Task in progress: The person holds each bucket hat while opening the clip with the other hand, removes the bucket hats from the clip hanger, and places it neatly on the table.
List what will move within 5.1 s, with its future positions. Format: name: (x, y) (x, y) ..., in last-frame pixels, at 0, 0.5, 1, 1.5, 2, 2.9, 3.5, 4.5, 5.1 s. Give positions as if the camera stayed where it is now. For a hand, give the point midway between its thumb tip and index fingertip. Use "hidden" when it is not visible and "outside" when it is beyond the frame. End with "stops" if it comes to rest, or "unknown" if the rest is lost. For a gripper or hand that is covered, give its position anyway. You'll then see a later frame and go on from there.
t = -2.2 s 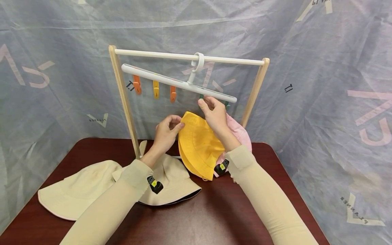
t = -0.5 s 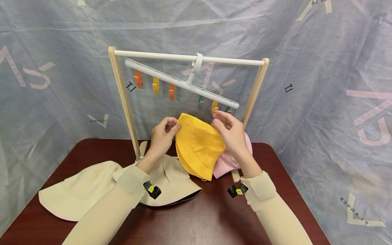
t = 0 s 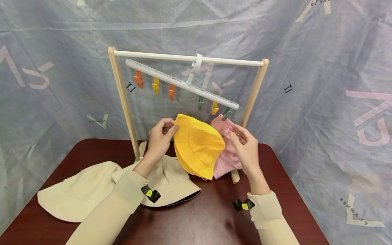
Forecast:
yellow bucket hat: (198, 146) (197, 145) (195, 147) (196, 150) (197, 150) (198, 153) (203, 156) (208, 162) (212, 170)
left hand: (177, 125) (173, 126) (170, 129) (170, 134) (169, 137) (168, 143) (172, 151) (176, 164) (179, 174)
right hand: (232, 129) (232, 142) (227, 151) (225, 155) (223, 158) (225, 162) (231, 161) (236, 163) (240, 165)

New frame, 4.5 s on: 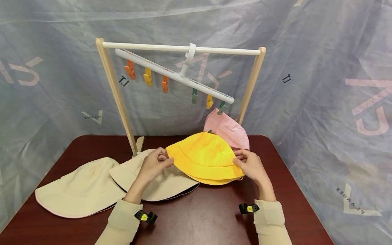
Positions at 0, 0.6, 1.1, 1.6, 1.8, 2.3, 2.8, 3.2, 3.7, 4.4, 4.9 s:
yellow bucket hat: (205, 157) (209, 165) (212, 167) (213, 168) stops
left hand: (172, 159) (176, 170) (178, 173) (177, 178) (177, 179) (179, 181) (179, 183) (178, 183) (177, 182) (178, 181) (178, 177)
right hand: (234, 157) (237, 159) (240, 161) (240, 161) (240, 161) (241, 159) (242, 156) (241, 157) (241, 157) (242, 156) (245, 153)

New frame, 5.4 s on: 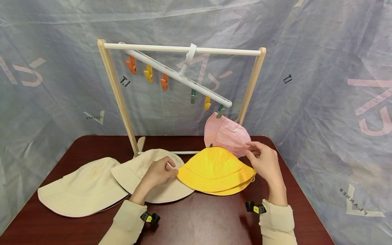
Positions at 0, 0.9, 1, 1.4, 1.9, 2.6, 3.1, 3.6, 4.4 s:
left hand: (176, 170) (196, 138) (199, 133) (205, 123) (210, 120) stops
right hand: (247, 148) (239, 127) (237, 123) (232, 113) (227, 110) (226, 111) stops

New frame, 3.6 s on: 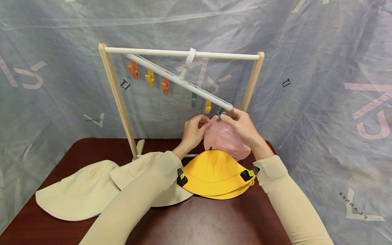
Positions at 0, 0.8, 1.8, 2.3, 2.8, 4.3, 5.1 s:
left hand: (211, 123) (211, 123) (210, 124) (208, 125) (208, 126) (205, 127) (204, 127)

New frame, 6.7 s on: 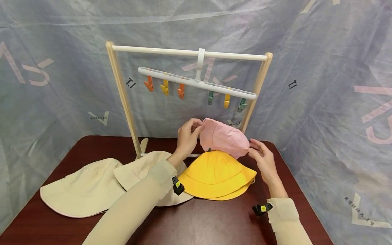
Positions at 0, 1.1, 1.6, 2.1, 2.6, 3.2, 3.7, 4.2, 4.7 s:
pink bucket hat: hidden (223, 137) (223, 137) (222, 135) (225, 136) (236, 144) (245, 151) (254, 157) (259, 162)

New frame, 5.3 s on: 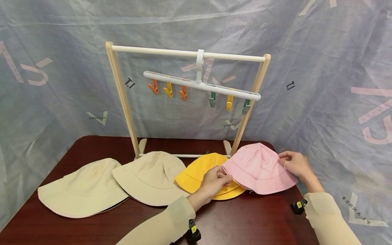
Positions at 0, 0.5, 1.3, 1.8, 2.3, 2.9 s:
left hand: (232, 177) (232, 179) (231, 181) (231, 183) stops
right hand: (280, 159) (279, 161) (273, 164) stops

